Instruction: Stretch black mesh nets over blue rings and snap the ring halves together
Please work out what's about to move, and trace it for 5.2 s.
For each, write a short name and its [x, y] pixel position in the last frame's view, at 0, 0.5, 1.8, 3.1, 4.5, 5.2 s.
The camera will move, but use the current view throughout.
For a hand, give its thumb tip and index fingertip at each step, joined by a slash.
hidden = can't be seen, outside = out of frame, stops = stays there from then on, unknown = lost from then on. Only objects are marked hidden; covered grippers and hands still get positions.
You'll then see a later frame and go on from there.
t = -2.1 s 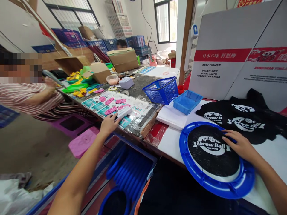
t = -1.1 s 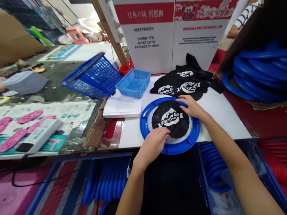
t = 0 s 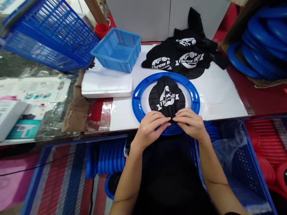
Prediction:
blue plastic ring: [166, 103] [165, 103] [167, 104] [176, 121] [167, 118] [167, 117]
black Throw Ball mesh net: [167, 99] [166, 99] [167, 100] [172, 116] [165, 110] [164, 109]
left hand: [171, 123]/[172, 121] [164, 123]/[168, 124] [164, 127]/[167, 127] [164, 92]/[163, 89] [161, 89]/[159, 91] [160, 86]/[161, 88]
right hand: [176, 120]/[170, 121] [174, 123]/[169, 124] [175, 127]/[172, 131] [169, 93]/[167, 95] [165, 88]/[163, 91] [163, 85]/[164, 87]

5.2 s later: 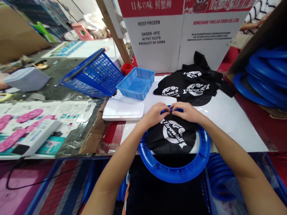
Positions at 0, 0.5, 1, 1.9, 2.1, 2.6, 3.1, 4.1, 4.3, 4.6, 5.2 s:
blue plastic ring: [174, 145] [175, 144] [174, 144] [182, 127] [186, 127] [173, 142] [174, 149] [175, 148] [176, 148] [175, 147] [174, 145]
black Throw Ball mesh net: [172, 135] [172, 134] [172, 134] [180, 122] [182, 123] [173, 138] [173, 145] [174, 142] [174, 141] [174, 140] [173, 139]
left hand: [168, 112]/[170, 114] [168, 110]/[171, 112] [168, 111]/[171, 112] [160, 114]/[162, 109] [162, 123]/[163, 117] [170, 121]/[171, 119] [170, 122]/[172, 119] [168, 112]/[169, 114] [168, 111]/[169, 113] [168, 111]/[168, 113] [168, 111]/[168, 111]
right hand: [172, 112]/[172, 114] [171, 108]/[173, 110] [173, 108]/[174, 110] [198, 102]/[203, 103] [201, 112]/[202, 110] [180, 115]/[178, 114] [174, 120]/[171, 120] [174, 112]/[171, 115] [174, 111]/[171, 114] [174, 111]/[171, 113] [176, 110]/[170, 113]

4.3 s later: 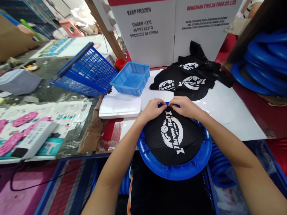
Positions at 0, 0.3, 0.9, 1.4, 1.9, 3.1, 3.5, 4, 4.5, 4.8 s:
left hand: [165, 106]/[167, 108] [165, 106]/[166, 108] [165, 105]/[166, 105] [170, 120]/[169, 114] [164, 117]/[163, 116] [163, 108]/[163, 109] [163, 107]/[163, 109] [166, 107]/[164, 108] [167, 109]/[165, 109] [165, 107]/[165, 107]
right hand: [171, 105]/[169, 109] [172, 105]/[169, 107] [174, 104]/[168, 107] [186, 108]/[182, 111] [178, 120]/[172, 115] [181, 106]/[181, 109] [181, 106]/[180, 109] [181, 105]/[180, 109] [182, 105]/[180, 108] [178, 103]/[175, 105]

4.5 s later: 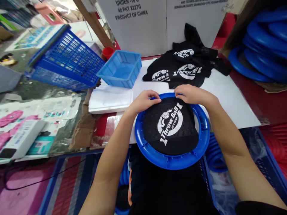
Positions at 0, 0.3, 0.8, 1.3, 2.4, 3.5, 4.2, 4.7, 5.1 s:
blue plastic ring: [172, 131] [172, 130] [172, 130] [172, 130] [171, 131] [169, 133] [171, 128] [170, 129] [173, 119]
black Throw Ball mesh net: [170, 125] [170, 124] [171, 124] [171, 124] [169, 124] [168, 125] [169, 125] [167, 125] [170, 115]
left hand: [162, 100]/[160, 101] [159, 99]/[159, 99] [158, 98]/[158, 100] [159, 97]/[157, 100] [162, 97]/[163, 98] [166, 101]/[159, 100] [167, 108]/[167, 100] [159, 105]/[157, 105] [156, 94]/[155, 95]
right hand: [177, 96]/[176, 100] [172, 94]/[170, 96] [170, 94]/[170, 97] [171, 95]/[171, 97] [165, 96]/[164, 98] [172, 95]/[172, 93] [172, 109]/[172, 106] [179, 107]/[182, 104] [180, 91]/[183, 91]

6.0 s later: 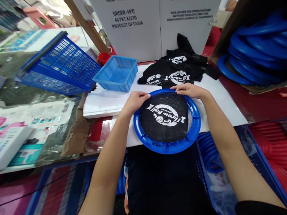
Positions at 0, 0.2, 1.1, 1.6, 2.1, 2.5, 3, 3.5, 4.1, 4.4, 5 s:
blue plastic ring: [167, 121] [167, 121] [168, 121] [168, 124] [169, 127] stops
black Throw Ball mesh net: [165, 117] [165, 117] [166, 117] [166, 119] [166, 124] stops
left hand: [151, 96]/[151, 98] [150, 96]/[150, 98] [150, 97]/[150, 100] [156, 102]/[158, 102] [160, 111]/[157, 107] [156, 100]/[156, 101] [156, 98]/[156, 99] [156, 97]/[156, 99] [155, 97]/[155, 100] [155, 98]/[154, 100] [161, 97]/[162, 99]
right hand: [176, 94]/[177, 97] [176, 94]/[177, 97] [176, 94]/[175, 97] [178, 92]/[172, 95] [170, 109]/[166, 104] [170, 98]/[170, 98] [171, 94]/[172, 97] [170, 95]/[170, 99] [172, 95]/[170, 99] [172, 95]/[170, 99] [166, 96]/[166, 99]

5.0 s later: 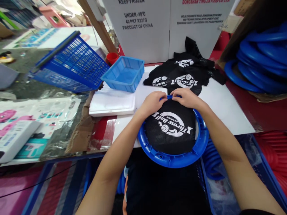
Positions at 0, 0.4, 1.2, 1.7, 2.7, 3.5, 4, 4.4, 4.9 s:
blue plastic ring: [173, 131] [173, 132] [172, 132] [173, 131] [171, 133] [178, 118] [172, 126] [170, 129] [170, 127]
black Throw Ball mesh net: [170, 125] [171, 126] [170, 125] [171, 125] [169, 128] [177, 115] [171, 124] [169, 127] [170, 124]
left hand: [166, 99]/[167, 101] [164, 98]/[167, 100] [163, 98]/[166, 97] [162, 99]/[168, 101] [165, 102]/[167, 103] [159, 100]/[158, 101] [151, 106]/[144, 110] [164, 112]/[161, 107] [157, 102]/[157, 104]
right hand: [171, 98]/[171, 101] [171, 97]/[171, 101] [173, 98]/[171, 100] [173, 98]/[172, 100] [175, 95]/[173, 96] [177, 100]/[178, 101] [180, 112]/[179, 106] [175, 112]/[178, 108] [179, 104]/[181, 103]

